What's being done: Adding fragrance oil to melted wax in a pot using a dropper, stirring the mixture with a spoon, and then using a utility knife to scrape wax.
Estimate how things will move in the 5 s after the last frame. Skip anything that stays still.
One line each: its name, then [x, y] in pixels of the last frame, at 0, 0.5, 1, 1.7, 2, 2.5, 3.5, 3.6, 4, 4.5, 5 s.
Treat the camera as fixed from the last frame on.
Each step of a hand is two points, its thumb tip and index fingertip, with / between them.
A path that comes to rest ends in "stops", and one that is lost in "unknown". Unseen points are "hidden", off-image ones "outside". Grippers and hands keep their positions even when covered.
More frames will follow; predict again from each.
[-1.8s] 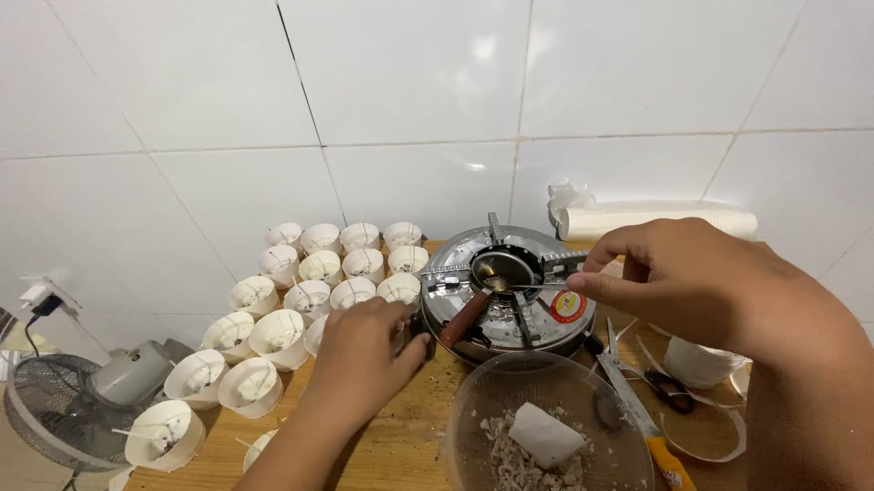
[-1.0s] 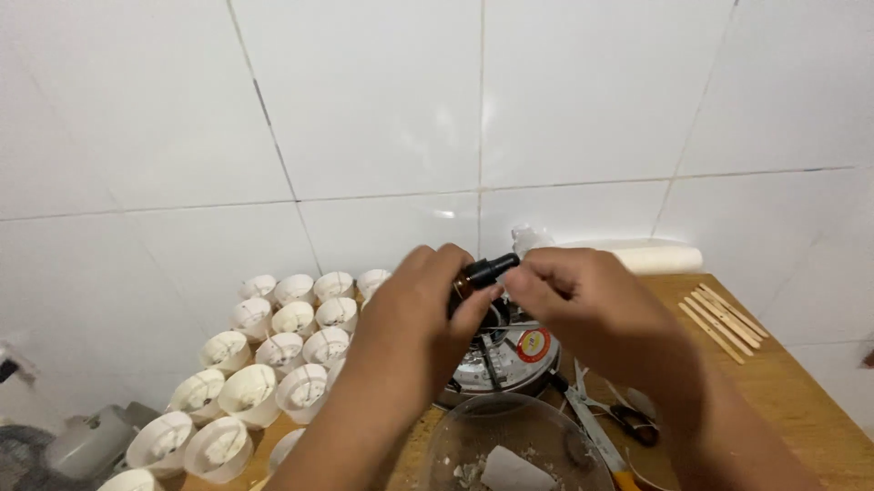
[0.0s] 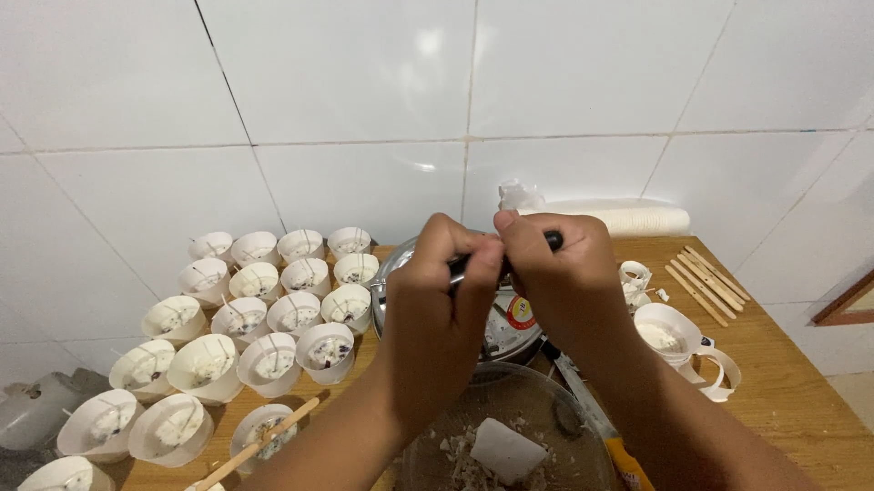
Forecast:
amber glass oil bottle: [460, 270] [462, 251] [460, 251] [465, 256] [470, 248] [467, 251] [457, 262] [455, 265] [461, 258] [453, 257] [447, 261]
black-capped glass dropper: [526, 248] [503, 235] [494, 234] [511, 223] [524, 206] [524, 199] [499, 233] [500, 234] [509, 227] [506, 231] [502, 236]
left hand: [489, 246]/[492, 263] [449, 210]/[466, 241] [447, 214]/[457, 244] [447, 218]/[466, 241] [445, 215]/[471, 236] [446, 216]/[468, 240] [412, 225]/[465, 241] [395, 222]/[465, 239] [486, 270]/[475, 239] [451, 280]/[467, 236] [476, 276]/[471, 241]
right hand: [501, 217]/[544, 272] [491, 270]/[482, 168] [513, 230]/[505, 237] [523, 207]/[518, 220] [540, 183]/[539, 196] [535, 174]/[541, 190] [508, 210]/[513, 220] [509, 212]/[515, 218] [519, 203]/[525, 214] [524, 214]/[527, 218] [522, 221]/[524, 222]

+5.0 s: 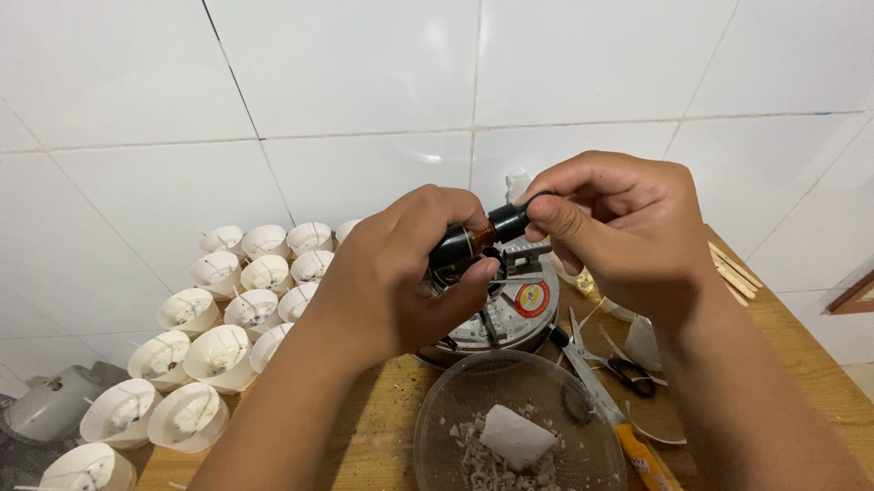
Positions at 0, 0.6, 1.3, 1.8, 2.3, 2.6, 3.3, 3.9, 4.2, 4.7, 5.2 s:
amber glass oil bottle: [455, 248] [451, 228] [491, 245] [486, 247] [487, 249] stops
black-capped glass dropper: [509, 222] [511, 204] [538, 200] [552, 189] [565, 187] [567, 190] [560, 197] [560, 199] [539, 216] [550, 189] [551, 186]
left hand: [484, 262]/[478, 228] [483, 248]/[472, 188] [526, 251]/[527, 239] [520, 250]/[522, 245] [520, 253]/[522, 250] stops
right hand: [530, 207]/[532, 208] [540, 200]/[531, 182] [548, 173]/[552, 182] [563, 155]/[568, 168] [578, 155]/[585, 164] [584, 159]/[591, 164] [574, 165]/[582, 175] [576, 167]/[586, 175] [553, 187]/[555, 195] [563, 166]/[551, 171] [569, 152]/[554, 167]

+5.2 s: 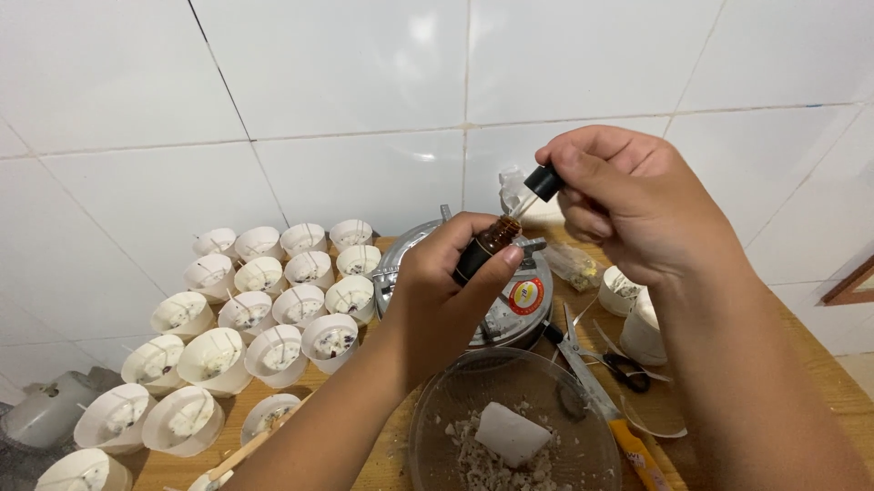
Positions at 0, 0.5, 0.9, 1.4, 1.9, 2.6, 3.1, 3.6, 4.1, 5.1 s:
amber glass oil bottle: [482, 251] [481, 252] [483, 253] [484, 253] [486, 255] [389, 264] [390, 289] stops
black-capped glass dropper: [542, 183] [549, 178] [568, 184] [580, 172] [562, 189] [525, 180] [493, 206] stops
left hand: [514, 255]/[518, 251] [514, 255]/[518, 253] [517, 256]/[518, 253] [516, 257]/[517, 256] [518, 259]/[520, 256] [414, 269]/[412, 255] [415, 289]/[406, 267] [411, 285]/[408, 277] stops
right hand: [559, 148]/[544, 164] [566, 136]/[556, 159] [575, 148]/[584, 163] [584, 137]/[599, 152] [567, 151]/[576, 167] [535, 173]/[534, 165] [499, 197]/[503, 193] stops

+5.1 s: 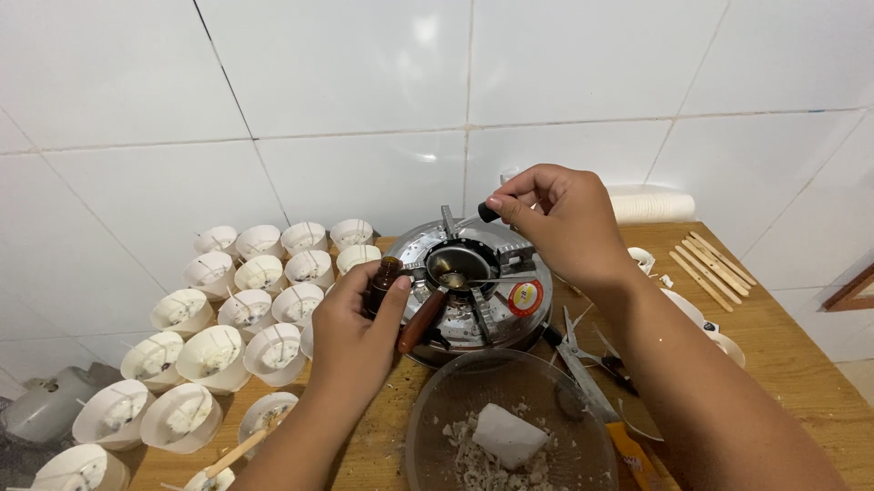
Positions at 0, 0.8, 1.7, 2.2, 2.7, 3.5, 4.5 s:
amber glass oil bottle: [382, 286] [382, 287] [384, 286] [384, 287] [384, 287] [405, 289] [408, 302]
black-capped glass dropper: [488, 211] [487, 214] [475, 231] [476, 236] [480, 226] [471, 227] [441, 279]
left hand: [407, 284]/[404, 278] [407, 283]/[406, 277] [409, 284]/[408, 278] [408, 285]/[407, 276] [406, 280]/[408, 268] [432, 300]/[413, 269] [438, 310]/[424, 273]
right hand: [495, 199]/[497, 197] [493, 202]/[498, 200] [485, 224]/[481, 219] [482, 219]/[481, 218] [488, 211]/[482, 218] [483, 202]/[481, 206] [445, 279]/[438, 271]

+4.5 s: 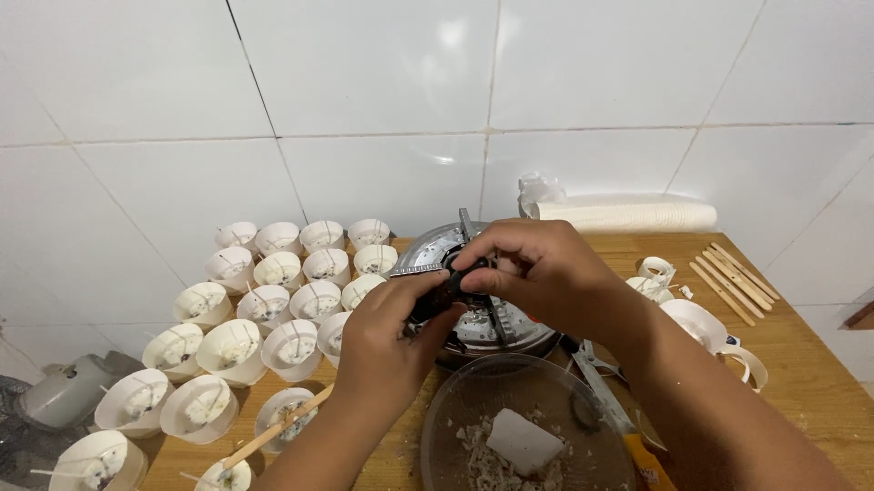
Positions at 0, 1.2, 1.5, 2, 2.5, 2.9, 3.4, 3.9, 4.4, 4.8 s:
amber glass oil bottle: [427, 303] [417, 292] [418, 294] [420, 297] [419, 298] [426, 307] [429, 294] [422, 276] stops
black-capped glass dropper: [462, 281] [437, 257] [440, 260] [443, 262] [443, 263] [463, 274] [463, 271] [480, 231] [497, 215] [508, 203]
small metal spoon: hidden [501, 256] [490, 266] [499, 268] [502, 272] [501, 274] stops
left hand: [457, 312]/[445, 275] [443, 290]/[429, 265] [447, 291]/[434, 268] [450, 293]/[434, 267] [450, 295]/[436, 269] [458, 309]/[445, 273] [453, 308]/[439, 262] [436, 293]/[417, 258] stops
right hand: [466, 281]/[458, 273] [511, 236]/[539, 250] [506, 248]/[544, 265] [533, 233]/[567, 248] [536, 256]/[575, 275] [482, 270]/[496, 285] [480, 258]/[488, 271] [502, 217]/[502, 219] [516, 194]/[519, 204] [525, 180]/[528, 195]

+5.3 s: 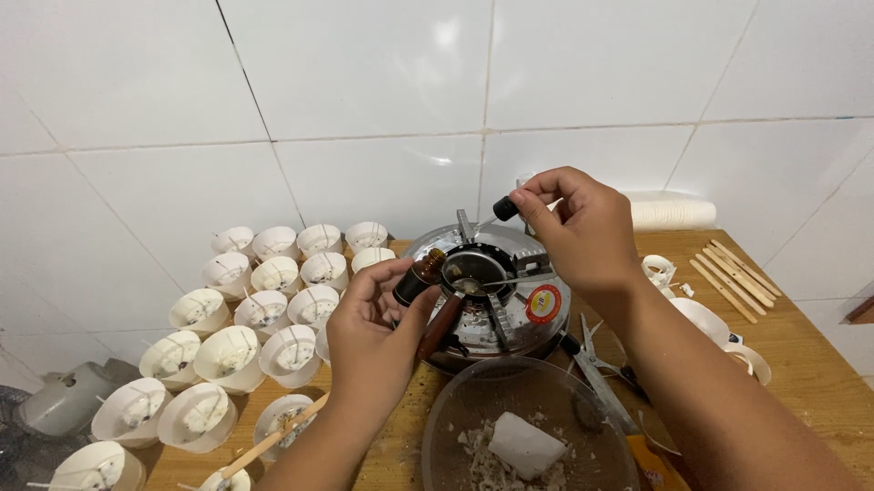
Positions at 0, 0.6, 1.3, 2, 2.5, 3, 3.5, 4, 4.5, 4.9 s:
black-capped glass dropper: [505, 209] [505, 210] [503, 213] [491, 243] [490, 244] [490, 243] [492, 231] [496, 233] [505, 214] [494, 227]
left hand: [431, 290]/[411, 264] [434, 292]/[413, 264] [434, 292]/[415, 266] [434, 292]/[415, 264] [434, 292]/[413, 264] [434, 293]/[413, 265] [434, 293]/[413, 266] [435, 293]/[416, 267] [440, 300]/[421, 270] [449, 299]/[427, 272]
right hand: [517, 196]/[521, 204] [517, 196]/[520, 206] [515, 198]/[521, 208] [499, 226]/[512, 241] [496, 226]/[516, 245] [496, 226]/[508, 239] [501, 216]/[511, 229] [503, 215]/[516, 232] [523, 185]/[529, 206] [510, 200]/[518, 221]

